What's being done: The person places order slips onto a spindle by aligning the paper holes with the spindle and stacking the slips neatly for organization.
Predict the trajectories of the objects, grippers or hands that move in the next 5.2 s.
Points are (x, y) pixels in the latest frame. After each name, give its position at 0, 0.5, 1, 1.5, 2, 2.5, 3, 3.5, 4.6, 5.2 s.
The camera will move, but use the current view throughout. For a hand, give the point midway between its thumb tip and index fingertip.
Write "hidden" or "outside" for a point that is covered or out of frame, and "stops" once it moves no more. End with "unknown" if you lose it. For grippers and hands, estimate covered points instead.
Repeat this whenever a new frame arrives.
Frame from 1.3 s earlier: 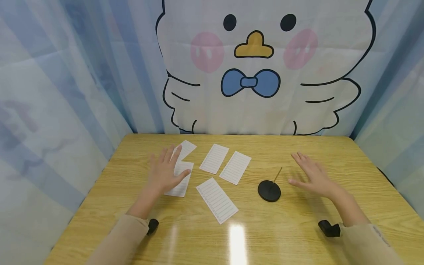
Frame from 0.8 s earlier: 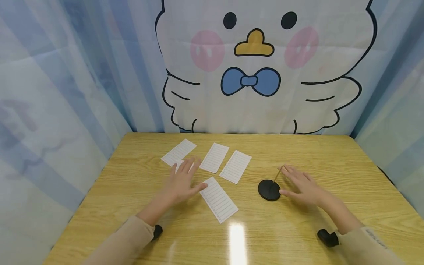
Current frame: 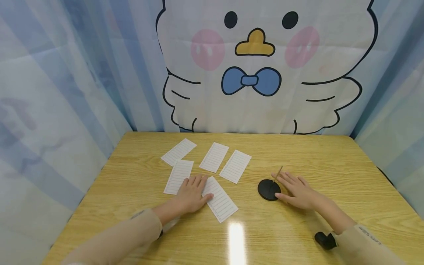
left hand: (211, 184) (208, 185) (210, 186) (210, 187) (211, 188) (213, 187) (214, 185) (214, 184) (218, 179) (216, 177)

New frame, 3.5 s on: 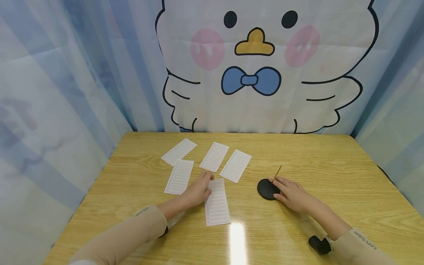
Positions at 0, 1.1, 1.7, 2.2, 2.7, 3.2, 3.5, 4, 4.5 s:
white lined order slip: (217, 202) (219, 196) (220, 193) (223, 189) (229, 183) (237, 178) (242, 177) (250, 176) (260, 175)
left hand: (214, 184) (218, 179) (217, 177) (219, 174) (226, 166) (234, 161) (240, 160) (250, 157) (261, 157)

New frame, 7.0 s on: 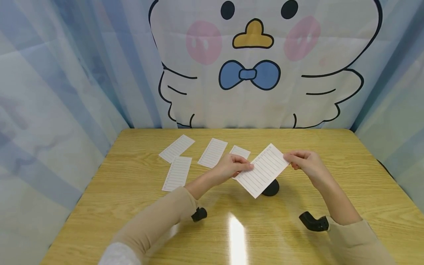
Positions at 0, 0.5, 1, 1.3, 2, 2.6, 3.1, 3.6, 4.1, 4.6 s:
white lined order slip: (262, 170) (262, 170) (263, 170) (262, 171) (261, 177) (256, 187) (255, 189) (255, 190) stops
left hand: (254, 167) (253, 167) (255, 175) (255, 177) (251, 182) (247, 192) stops
right hand: (284, 156) (284, 156) (285, 156) (284, 157) (280, 166) (274, 178) (273, 181) (275, 181) (275, 182) (273, 178)

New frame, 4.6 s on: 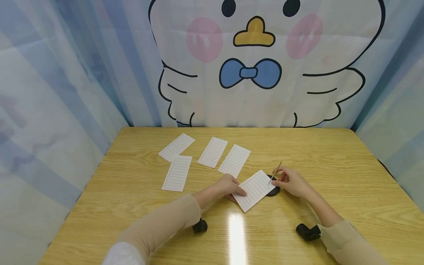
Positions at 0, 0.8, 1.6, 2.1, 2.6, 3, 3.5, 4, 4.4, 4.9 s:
left hand: (246, 193) (241, 191) (236, 185) (229, 167) (230, 156) stops

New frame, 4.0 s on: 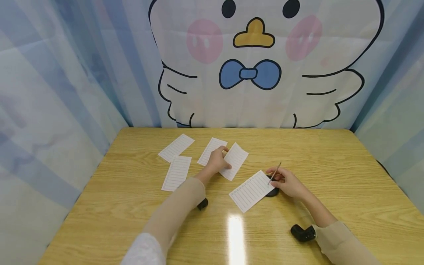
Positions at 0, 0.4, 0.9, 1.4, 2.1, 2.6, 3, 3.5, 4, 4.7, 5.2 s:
white lined order slip: (234, 161) (235, 160) (240, 160) (245, 159) (254, 162) (259, 163) (261, 167) (262, 168) (263, 170) stops
left hand: (231, 158) (231, 157) (233, 157) (237, 157) (246, 159) (252, 161) (254, 165) (256, 167) (257, 168) (255, 170) (256, 173)
right hand: (270, 176) (270, 176) (269, 177) (269, 178) (276, 160) (280, 149) (279, 153) (281, 155) (282, 156) (281, 159) (279, 160)

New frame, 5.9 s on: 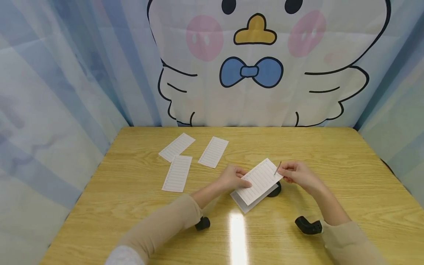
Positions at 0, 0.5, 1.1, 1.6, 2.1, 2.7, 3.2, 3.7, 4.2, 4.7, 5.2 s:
white lined order slip: (259, 181) (256, 188) (255, 190) stops
white lined order slip: (178, 173) (178, 173) (178, 173) (178, 173) (178, 173) (178, 173) (178, 173) (178, 175) (179, 175) (180, 173) (185, 169)
left hand: (251, 180) (248, 187) (246, 190) (245, 189) (241, 183) (209, 160) (190, 157) (181, 163) (181, 166) (181, 161) (185, 158)
right hand: (278, 171) (274, 178) (274, 181) stops

